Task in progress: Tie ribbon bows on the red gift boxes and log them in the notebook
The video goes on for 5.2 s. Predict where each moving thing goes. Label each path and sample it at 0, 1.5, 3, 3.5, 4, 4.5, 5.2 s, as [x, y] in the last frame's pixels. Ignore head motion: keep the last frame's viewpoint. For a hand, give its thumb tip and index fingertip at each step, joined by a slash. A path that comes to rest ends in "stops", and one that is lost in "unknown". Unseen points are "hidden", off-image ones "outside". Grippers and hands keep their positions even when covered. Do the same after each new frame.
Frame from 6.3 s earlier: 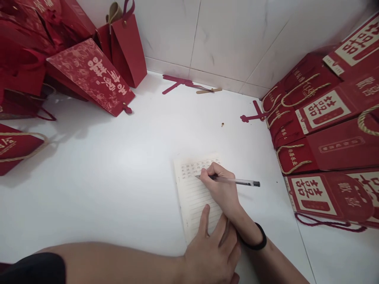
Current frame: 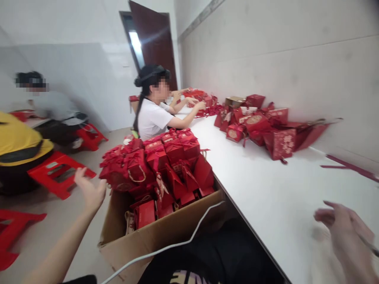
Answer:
red gift box with bow and red cord handles: [256, 126] [256, 126] [256, 126] [256, 126] [256, 126] [250, 121] [270, 201]
clear pen with black grip and cap: [361, 239] outside outside outside outside outside [364, 262]
left hand: [109, 177]/[93, 165] outside unknown
right hand: [339, 203]/[331, 203] [359, 229]/[374, 251] outside outside outside outside [334, 217]/[332, 219]

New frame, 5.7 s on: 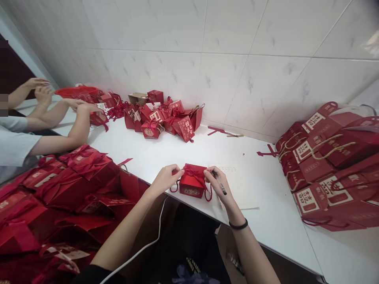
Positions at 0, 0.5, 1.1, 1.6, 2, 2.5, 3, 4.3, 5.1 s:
clear pen with black grip and cap: [219, 182] [218, 189] [193, 208] [223, 191] [218, 195] [230, 196] [215, 208] [209, 175] [215, 184]
left hand: [184, 171]/[180, 177] [188, 190]/[184, 194] [195, 177]/[197, 175] [198, 176]/[196, 177] [198, 176]/[197, 176] [198, 176]/[196, 177] [199, 176]/[196, 177] [194, 170]/[192, 166] [187, 172]/[186, 178]
right hand: [205, 170]/[206, 174] [210, 176]/[211, 175] [191, 194]/[186, 196] [216, 177]/[219, 183] [210, 180]/[214, 181] [213, 183]/[219, 186] [206, 191]/[211, 190] [203, 168]/[208, 169] [206, 173]/[210, 175]

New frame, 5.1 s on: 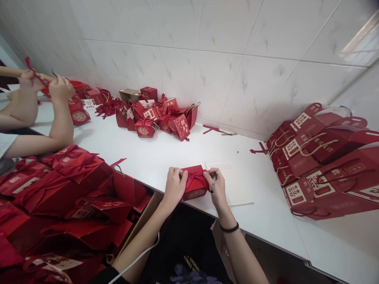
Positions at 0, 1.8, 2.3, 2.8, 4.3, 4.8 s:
red gift box with bow and red cord handles: [194, 182] [75, 175] [59, 164] [46, 156] hidden hidden
clear pen with black grip and cap: [213, 182] hidden hidden [218, 198] [245, 165] [243, 166]
left hand: [185, 171]/[184, 178] [51, 171]/[58, 163] unknown

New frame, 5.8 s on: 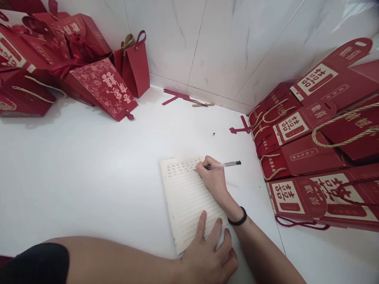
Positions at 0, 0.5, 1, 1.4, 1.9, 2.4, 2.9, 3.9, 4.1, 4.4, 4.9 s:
red floral gift box with strap handle: [105, 89] [105, 89] [105, 89] [104, 95] [153, 109] [251, 73] [235, 168] [257, 235] [266, 265] [227, 184] [232, 174]
clear pen with black grip and cap: [220, 166] [232, 161] [235, 160] [231, 161] [223, 166] [318, 150] outside hidden hidden hidden [357, 194]
left hand: [231, 260]/[232, 249] [225, 248]/[230, 246] unknown
right hand: [201, 163]/[210, 172] [215, 150]/[218, 163] [221, 146]/[209, 154] [220, 145]/[209, 157] [213, 148]/[206, 155] [350, 99]/[311, 97] [370, 124]/[327, 124] unknown

